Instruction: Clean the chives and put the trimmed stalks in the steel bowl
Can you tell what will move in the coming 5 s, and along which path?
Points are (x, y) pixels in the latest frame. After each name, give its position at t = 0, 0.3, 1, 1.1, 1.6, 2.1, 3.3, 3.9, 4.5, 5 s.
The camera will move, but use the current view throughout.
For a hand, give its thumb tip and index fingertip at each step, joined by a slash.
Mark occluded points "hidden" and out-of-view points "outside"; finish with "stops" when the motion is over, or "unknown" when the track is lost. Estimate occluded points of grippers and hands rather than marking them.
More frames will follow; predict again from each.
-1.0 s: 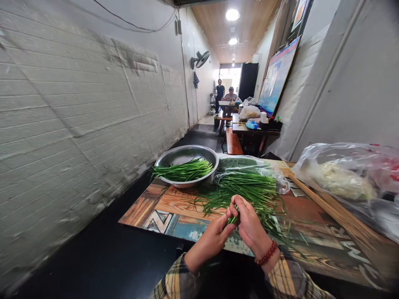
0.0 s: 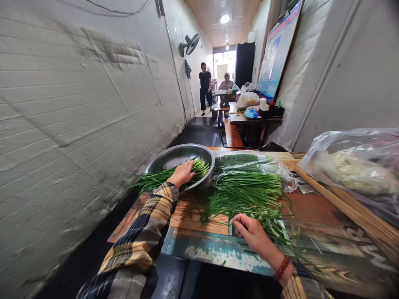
small bunch of green chives: hidden hidden hidden hidden (247, 199) (243, 190) (249, 195) (249, 195) (249, 193) (234, 183)
left hand: (192, 174)/(193, 162) (216, 178)/(219, 168) (241, 217)/(244, 221) (243, 218)/(246, 221) (241, 187)/(243, 189) (237, 188)/(239, 180) (248, 194)/(248, 200) (249, 197)/(250, 200) (247, 195)/(249, 198) (238, 186)/(239, 193)
right hand: (233, 221)/(231, 226) (233, 228)/(229, 231) (282, 204)/(275, 206) (275, 199)/(271, 202) (266, 202)/(264, 204) (254, 192)/(252, 193) (255, 195)/(254, 193) (255, 191)/(253, 196) (261, 194)/(262, 193) (272, 185)/(269, 189)

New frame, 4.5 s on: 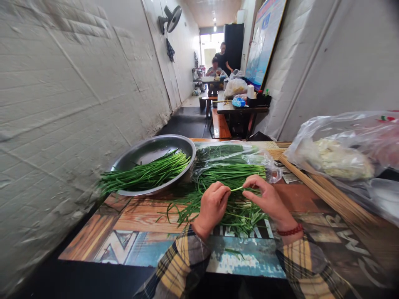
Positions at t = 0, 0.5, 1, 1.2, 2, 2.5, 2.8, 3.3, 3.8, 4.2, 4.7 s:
small bunch of green chives: (232, 190) (216, 179) (218, 181) (218, 184) (224, 190) (228, 193) (225, 190) (222, 193) (228, 193) (228, 197) (226, 193)
left hand: (229, 192)/(232, 195) (219, 183)/(221, 191) (223, 185)/(226, 188) (223, 186)/(225, 187) (228, 192)/(227, 199) (232, 194)/(230, 201) (229, 192)/(228, 198) (222, 185)/(227, 186) (229, 192)/(230, 197) (228, 194)/(230, 197) (226, 191)/(227, 194)
right hand: (244, 191)/(245, 190) (256, 179)/(254, 183) (250, 185)/(250, 187) (249, 183)/(247, 188) (248, 183)/(244, 183) (242, 185)/(240, 189) (251, 180)/(247, 185) (239, 188)/(234, 190) (247, 182)/(242, 184) (234, 192)/(233, 194) (254, 179)/(249, 184)

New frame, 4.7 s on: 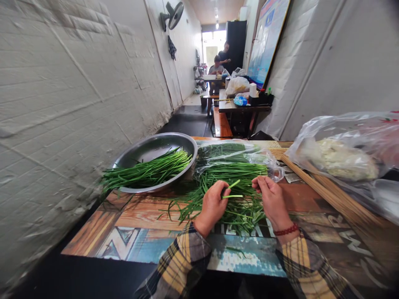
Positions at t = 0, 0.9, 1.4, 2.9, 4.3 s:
small bunch of green chives: (228, 192) (222, 188) (219, 186) (225, 188) (227, 193)
right hand: (256, 178)/(251, 183) (238, 197)/(238, 201) (253, 186)/(249, 188) (252, 183)/(249, 182) (245, 186)/(244, 189)

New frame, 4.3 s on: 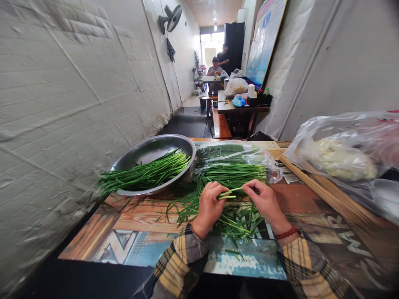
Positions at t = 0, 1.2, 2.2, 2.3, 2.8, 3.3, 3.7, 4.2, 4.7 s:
left hand: (228, 193)/(230, 195) (227, 190)/(230, 195) (219, 185)/(225, 181) (218, 187)/(224, 181) (231, 194)/(233, 202) (228, 186)/(225, 198) (232, 191)/(228, 198) (227, 190)/(224, 195) (229, 190)/(224, 198)
right hand: (243, 187)/(243, 190) (254, 182)/(252, 185) (245, 192)/(243, 193) (242, 194)/(241, 196) (249, 185)/(244, 183) (242, 189)/(239, 184) (237, 195)/(235, 180) (259, 179)/(262, 168) (243, 191)/(240, 187)

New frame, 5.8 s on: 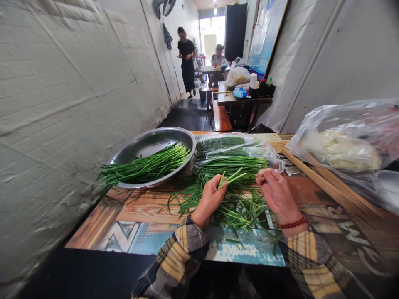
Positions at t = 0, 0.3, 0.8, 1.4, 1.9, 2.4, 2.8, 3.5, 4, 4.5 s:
left hand: (228, 181)/(224, 189) (229, 180)/(226, 189) (234, 187)/(231, 192) (226, 183)/(223, 189) (230, 187)/(229, 193) (231, 187)/(229, 194) (229, 186)/(228, 193) (229, 185)/(227, 192) (222, 179)/(222, 184) (228, 184)/(227, 190)
right hand: (260, 173)/(261, 178) (252, 174)/(250, 171) (240, 184)/(238, 184) (269, 171)/(266, 174) (241, 185)/(236, 182) (239, 182)/(237, 181) (253, 175)/(251, 176) (258, 172)/(256, 173) (246, 180)/(243, 178) (245, 179)/(245, 173)

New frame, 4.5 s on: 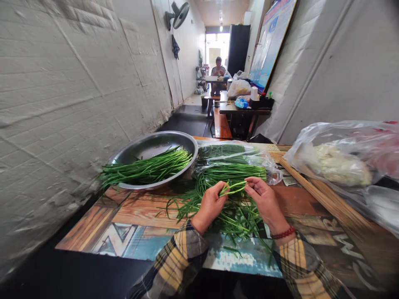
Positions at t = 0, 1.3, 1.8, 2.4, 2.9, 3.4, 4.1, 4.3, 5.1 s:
left hand: (228, 191)/(227, 197) (220, 190)/(223, 192) (221, 188)/(225, 187) (224, 192)/(221, 198) (224, 190)/(221, 197) (227, 188)/(229, 194) (227, 189)/(221, 199) stops
right hand: (246, 187)/(245, 181) (249, 185)/(247, 184) (254, 208)/(252, 211) (269, 214)/(271, 219) (247, 177)/(245, 177) (242, 180)/(237, 184) (250, 178)/(247, 180) (238, 186)/(236, 185) (243, 181)/(241, 186)

